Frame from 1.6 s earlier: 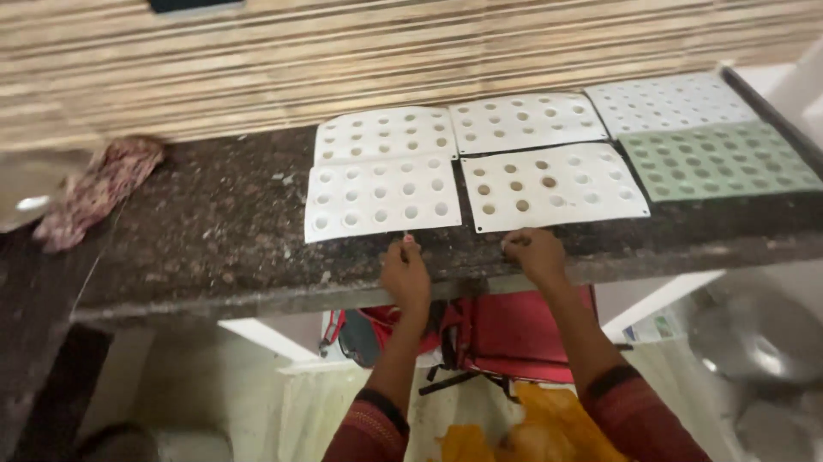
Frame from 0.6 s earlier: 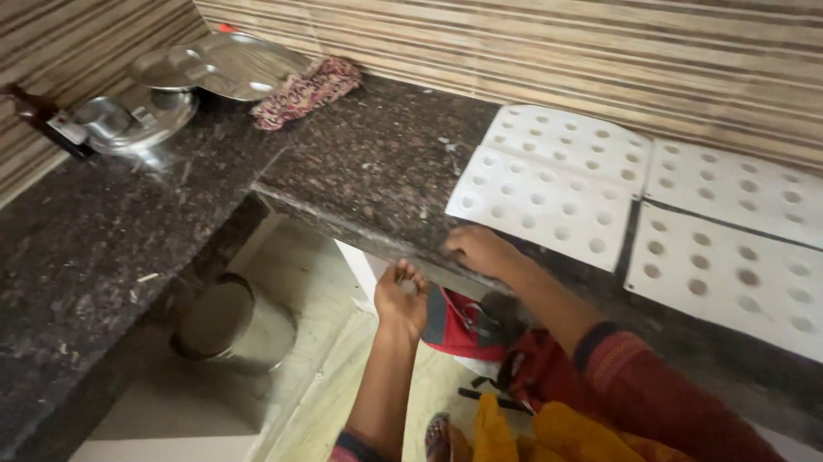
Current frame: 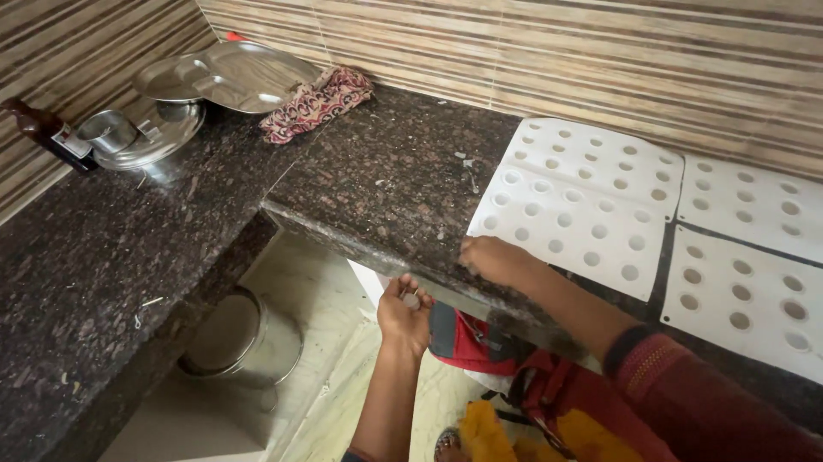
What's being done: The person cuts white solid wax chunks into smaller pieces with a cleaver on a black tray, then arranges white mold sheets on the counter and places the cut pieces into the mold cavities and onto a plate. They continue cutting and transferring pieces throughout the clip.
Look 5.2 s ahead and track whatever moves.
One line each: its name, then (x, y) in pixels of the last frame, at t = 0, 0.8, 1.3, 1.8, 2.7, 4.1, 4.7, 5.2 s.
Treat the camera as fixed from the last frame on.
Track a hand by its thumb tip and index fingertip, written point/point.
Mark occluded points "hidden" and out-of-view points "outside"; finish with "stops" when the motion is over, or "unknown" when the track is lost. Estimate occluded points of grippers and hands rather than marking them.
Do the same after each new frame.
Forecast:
small round white wax piece: (410, 300) (430, 293) (501, 281) (677, 368) outside outside outside outside
left hand: (392, 280)/(406, 279) (411, 268)/(435, 265) (488, 257)/(513, 259) (696, 339)/(707, 338) outside outside outside outside
right hand: (476, 267)/(464, 265) (501, 290)/(501, 276) (522, 272)/(518, 265) (805, 373)/(808, 353) outside outside outside outside

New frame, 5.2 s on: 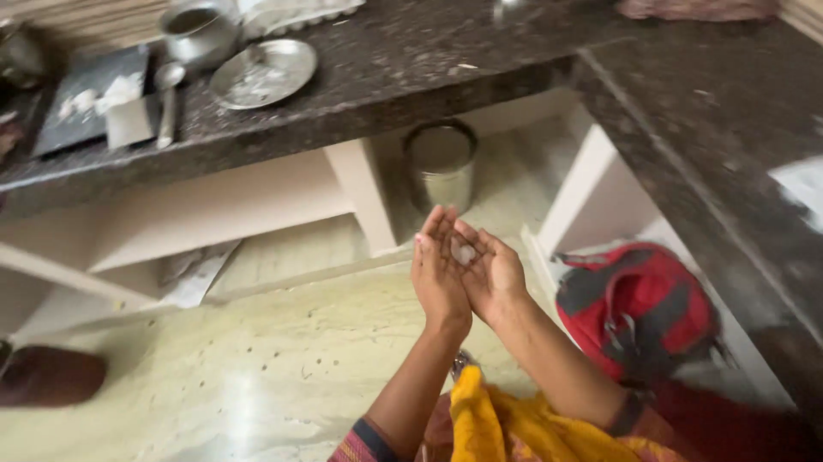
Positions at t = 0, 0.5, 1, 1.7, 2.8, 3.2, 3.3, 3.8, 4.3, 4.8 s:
small round white wax piece: (464, 254) (559, 270) (662, 287) outside hidden hidden hidden outside (606, 267) (362, 164)
left hand: (422, 237)/(443, 213) (393, 186)/(417, 166) (553, 223)/(587, 225) outside outside outside outside outside (604, 183)/(643, 188) (354, 153)/(371, 145)
right hand: (484, 237)/(462, 232) (438, 202)/(435, 195) (678, 270)/(684, 261) outside outside outside outside outside (652, 181)/(630, 172) (375, 127)/(363, 112)

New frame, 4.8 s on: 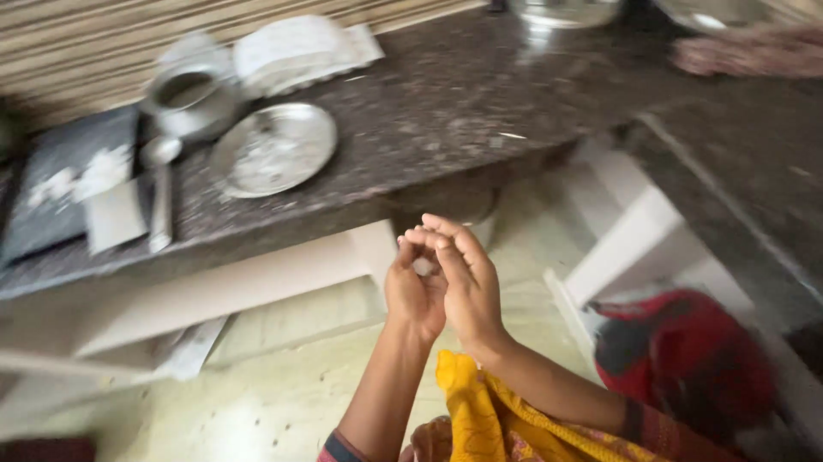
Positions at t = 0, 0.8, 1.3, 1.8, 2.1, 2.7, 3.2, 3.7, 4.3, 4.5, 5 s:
small round white wax piece: (423, 266) (136, 329) (115, 275) hidden hidden hidden hidden hidden hidden hidden hidden
left hand: (407, 242)/(426, 234) (67, 339)/(124, 293) outside/(13, 273) outside outside outside outside outside outside outside outside
right hand: (445, 242)/(429, 221) (141, 306)/(125, 294) (98, 258)/(79, 263) (99, 157)/(93, 153) (14, 173)/(15, 163) outside outside outside (1, 179)/(17, 176) (16, 173)/(24, 177) (89, 179)/(107, 185)

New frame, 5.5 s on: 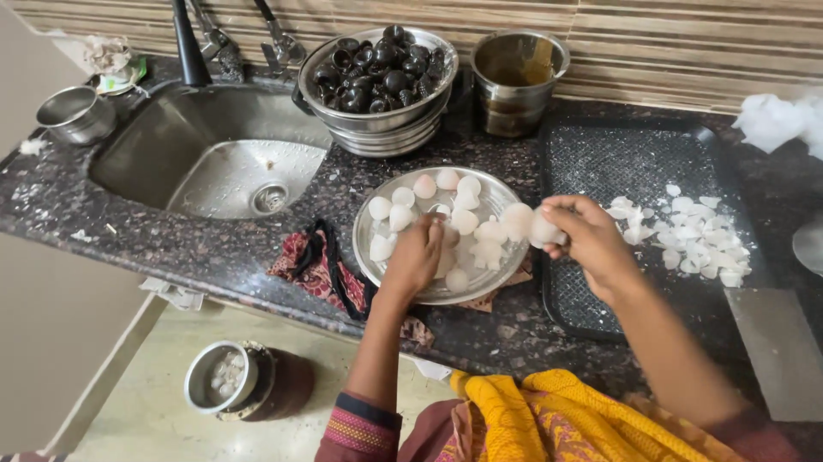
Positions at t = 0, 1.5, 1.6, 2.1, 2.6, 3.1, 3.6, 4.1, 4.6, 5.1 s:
steel cleaver blade with black grip: (779, 349) (779, 349) (779, 349) (779, 349) (779, 349) (739, 347) (736, 322) (674, 234) (648, 217) (640, 211)
pinkish wax figure: (530, 225) (435, 243) stops
white wax cone: hidden hidden hidden (574, 193) (689, 279) (658, 296) stops
white wax cone: hidden (480, 222) (469, 219) (550, 179) (631, 262) (617, 281) (595, 270) (595, 268) (584, 267) (586, 267)
white wax cone: hidden (419, 226) (413, 220) (441, 211) (572, 260) (581, 272) hidden hidden hidden hidden
white wax cone: hidden hidden hidden (448, 246) hidden hidden hidden (561, 282) stops
left hand: (437, 224)/(436, 216) (424, 242)/(417, 209) (415, 233)/(407, 203) (408, 195)/(458, 190) (578, 272)/(590, 246) (595, 289)/(592, 262) (599, 284)/(595, 257) (590, 268)/(591, 260) (579, 268)/(579, 263) (590, 270)/(586, 269)
right hand: (551, 210)/(546, 210) (466, 226)/(468, 214) (460, 219)/(464, 213) (566, 159)/(537, 168) (648, 253)/(633, 242) (713, 367)/(767, 336) (700, 333)/(720, 319) (639, 256)/(669, 233) (608, 242)/(629, 220) (601, 237)/(616, 214)

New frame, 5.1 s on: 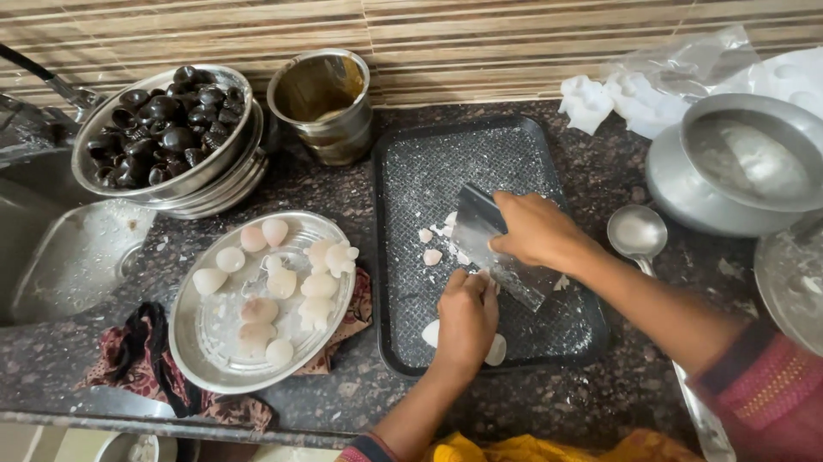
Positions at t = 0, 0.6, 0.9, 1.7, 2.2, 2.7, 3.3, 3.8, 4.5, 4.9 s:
steel cleaver blade with black grip: (495, 244) (477, 234) (509, 273) (462, 273) (373, 254) (375, 239) (382, 223) (476, 225) (575, 195) (573, 214)
white wax cone: (487, 281) (485, 279) (464, 296) (443, 306) (398, 294) (366, 275) (377, 263) (393, 287) (438, 332) (435, 349)
left hand: (491, 284)/(487, 283) (492, 284)/(491, 284) (460, 300)/(460, 304) (447, 298)/(444, 292) (431, 301)/(432, 297) (421, 284)/(423, 287) (434, 279)/(434, 280) (433, 300)/(423, 277) (442, 306)/(445, 283) (435, 317)/(421, 295)
right hand: (494, 247)/(507, 219) (487, 250)/(502, 218) (498, 262)/(518, 236) (460, 261)/(484, 228) (429, 269)/(444, 244) (425, 253)/(445, 227) (427, 244)/(441, 219) (494, 222)/(524, 209) (576, 183)/(584, 145) (515, 256)/(524, 220)

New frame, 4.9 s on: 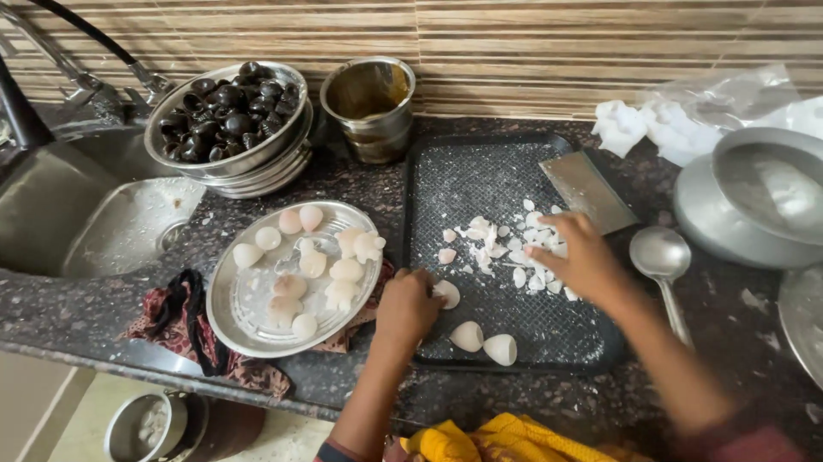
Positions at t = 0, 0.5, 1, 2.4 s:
white wax cone: (445, 294) (443, 310) stops
pile of white wax chips: (517, 249) (530, 256) (503, 269) (490, 249)
left hand: (445, 301)/(433, 280) (494, 228)/(470, 213) (477, 227)/(470, 208) (466, 224)/(488, 216)
right hand: (529, 251)/(541, 219) (532, 239)/(555, 222) (496, 219)/(493, 206) (505, 230)/(495, 215)

